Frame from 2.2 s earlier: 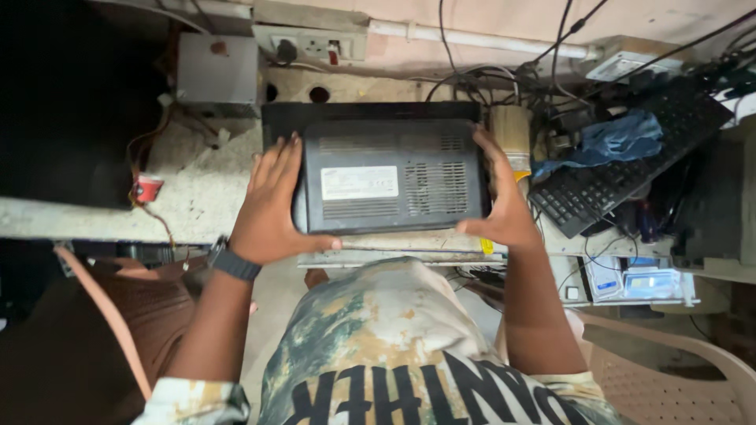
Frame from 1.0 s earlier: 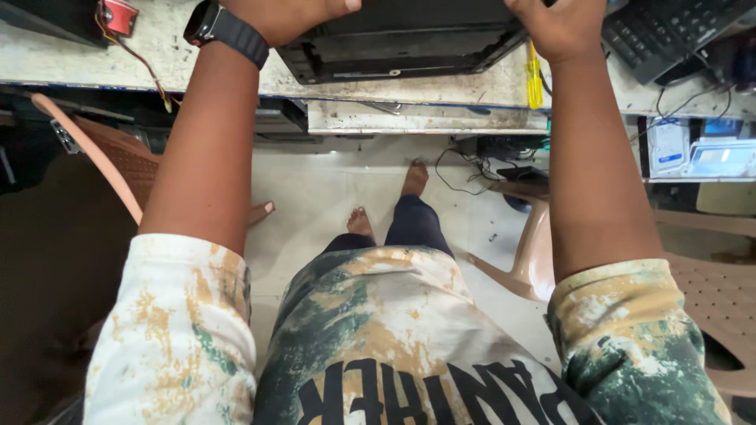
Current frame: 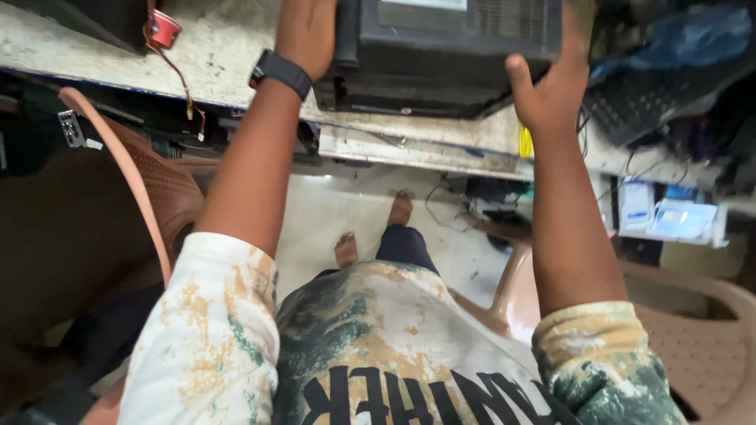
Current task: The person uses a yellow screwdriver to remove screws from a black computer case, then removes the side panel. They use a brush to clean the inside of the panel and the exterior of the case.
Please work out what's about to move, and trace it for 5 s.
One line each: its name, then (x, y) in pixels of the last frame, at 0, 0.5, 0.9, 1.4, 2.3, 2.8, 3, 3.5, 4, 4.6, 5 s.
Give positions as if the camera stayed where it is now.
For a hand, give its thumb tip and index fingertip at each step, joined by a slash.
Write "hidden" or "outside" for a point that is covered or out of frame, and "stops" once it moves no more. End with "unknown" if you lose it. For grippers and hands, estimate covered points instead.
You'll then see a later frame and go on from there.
black vented side panel with white label: (449, 29) (440, 31) (414, 29) (400, 24) (399, 29) (426, 19) (469, 24) (457, 58) (509, 46) (518, 42) (531, 63)
right hand: (506, 61)/(558, 11) (397, 112)/outside (369, 103)/(314, 6) (386, 96)/(343, 22) (373, 89)/(335, 21) (433, 72)/outside (552, 32)/outside (556, 94)/(562, 81) (568, 84)/(583, 69) stops

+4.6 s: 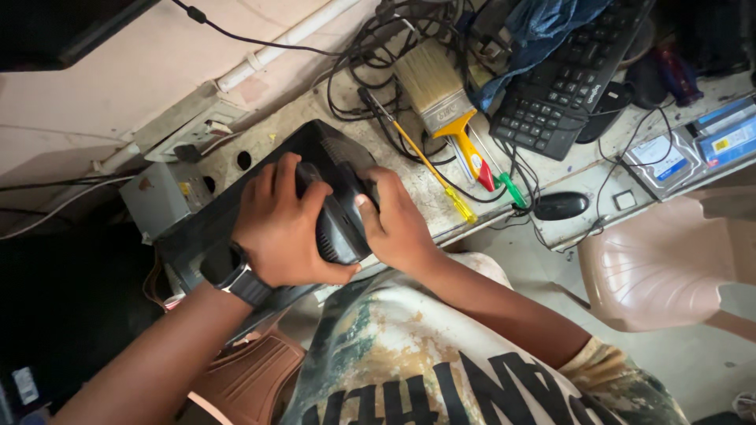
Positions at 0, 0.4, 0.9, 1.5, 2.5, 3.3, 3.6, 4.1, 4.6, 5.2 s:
black vented side panel with white label: (266, 248) (284, 260) (282, 250) (287, 237) (285, 256) (269, 247) (266, 245) (247, 232) (255, 217) (259, 217)
left hand: (347, 267)/(327, 188) (330, 249)/(314, 179) (296, 200)/(316, 166) (282, 157)/(316, 177) (183, 206)/(240, 200) (175, 258)/(238, 218) (157, 248)/(233, 217) (132, 202)/(185, 174) (166, 191)/(173, 185) (171, 182)/(186, 182)
right hand: (360, 200)/(366, 174) (361, 201)/(366, 174) (353, 284)/(361, 228) (346, 281)/(361, 233) (280, 185)/(274, 170) (297, 197)/(283, 175) (296, 195)/(285, 174) (286, 306)/(190, 231) (258, 298)/(181, 259) (262, 291)/(193, 257)

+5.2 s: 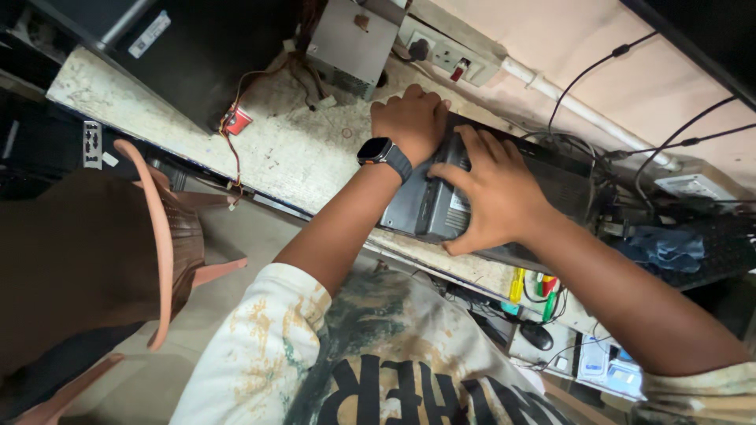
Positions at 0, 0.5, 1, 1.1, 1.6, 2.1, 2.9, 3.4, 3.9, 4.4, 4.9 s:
black vented side panel with white label: (508, 207) (509, 198) (510, 195) (507, 193) (506, 199) (517, 197) (493, 222) (492, 235) (499, 232) (509, 209) (553, 219)
left hand: (446, 104)/(434, 108) (443, 99)/(441, 105) (449, 105)/(442, 108) (448, 105)/(442, 108) (451, 109)/(445, 109) (452, 108)/(445, 110) (422, 143)/(396, 111) (420, 145)/(396, 114) (421, 140)/(398, 114) (600, 217)/(615, 194) (609, 222)/(599, 220)
right hand: (451, 248)/(433, 173) (453, 252)/(441, 154) (446, 254)/(458, 130) (447, 249)/(461, 134) (450, 248)/(464, 167) (449, 247)/(462, 159) (448, 248)/(432, 189) (442, 221)/(437, 197) (566, 202)/(575, 182) (563, 247)/(567, 234) (578, 245)/(588, 235)

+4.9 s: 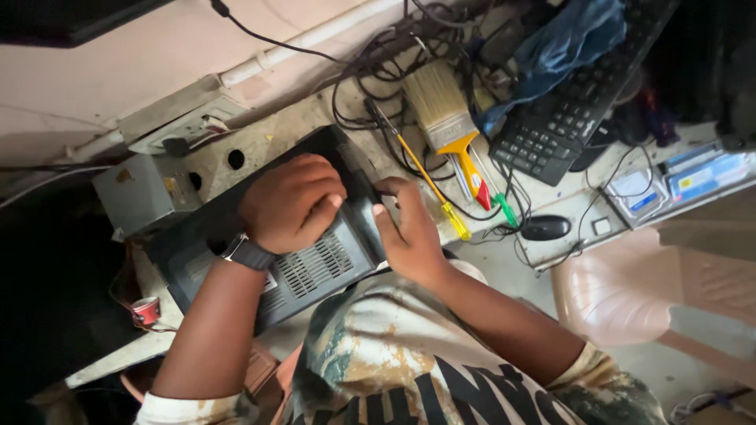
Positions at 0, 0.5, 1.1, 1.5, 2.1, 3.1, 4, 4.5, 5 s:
black vented side panel with white label: (289, 254) (290, 260) (285, 259) (289, 264) (287, 260) (293, 278) (302, 280) (315, 277) (317, 289)
left hand: (340, 202)/(338, 201) (352, 208)/(329, 211) (366, 244)/(354, 228) (370, 242)/(351, 234) (387, 287)/(377, 258) (394, 284)/(381, 265) (385, 272)/(385, 258) (374, 251)/(362, 245) (362, 257)/(343, 254)

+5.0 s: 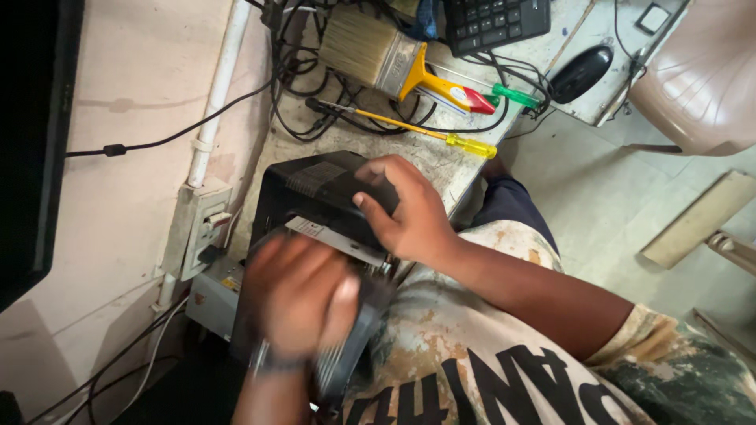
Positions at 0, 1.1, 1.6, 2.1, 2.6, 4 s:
black vented side panel with white label: (325, 325) (263, 363) (264, 365) (265, 362) outside outside
left hand: (353, 267)/(340, 271) outside/(208, 386) (231, 422)/(213, 367) outside/(196, 374) outside outside
right hand: (360, 197)/(364, 174) (341, 240)/(343, 221) (325, 275)/(325, 243) (321, 257)/(317, 233) (230, 395)/(198, 314) (396, 416)/(368, 390)

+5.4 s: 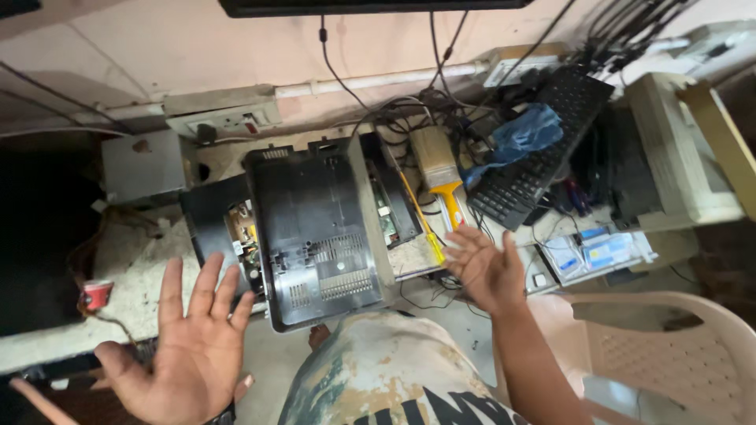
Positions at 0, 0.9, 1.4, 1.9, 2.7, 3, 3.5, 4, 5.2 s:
wide paintbrush with yellow handle: (441, 175) (448, 172) (485, 156) (430, 337) (346, 394) (339, 405) (348, 376) (437, 344) (499, 253)
left hand: (105, 346)/(186, 261) (175, 357)/(260, 241) (165, 385)/(250, 256) outside/(292, 324) outside/(207, 363) outside/(171, 377) outside/(140, 379) (305, 368)/(305, 336) (302, 309)/(270, 285)
right hand: (492, 238)/(458, 236) (447, 212)/(460, 195) (483, 197)/(488, 189) (456, 350)/(479, 352) (385, 405)/(392, 393) (381, 414)/(374, 389) (381, 394)/(371, 375) (449, 380)/(428, 353) (518, 294)/(514, 269)

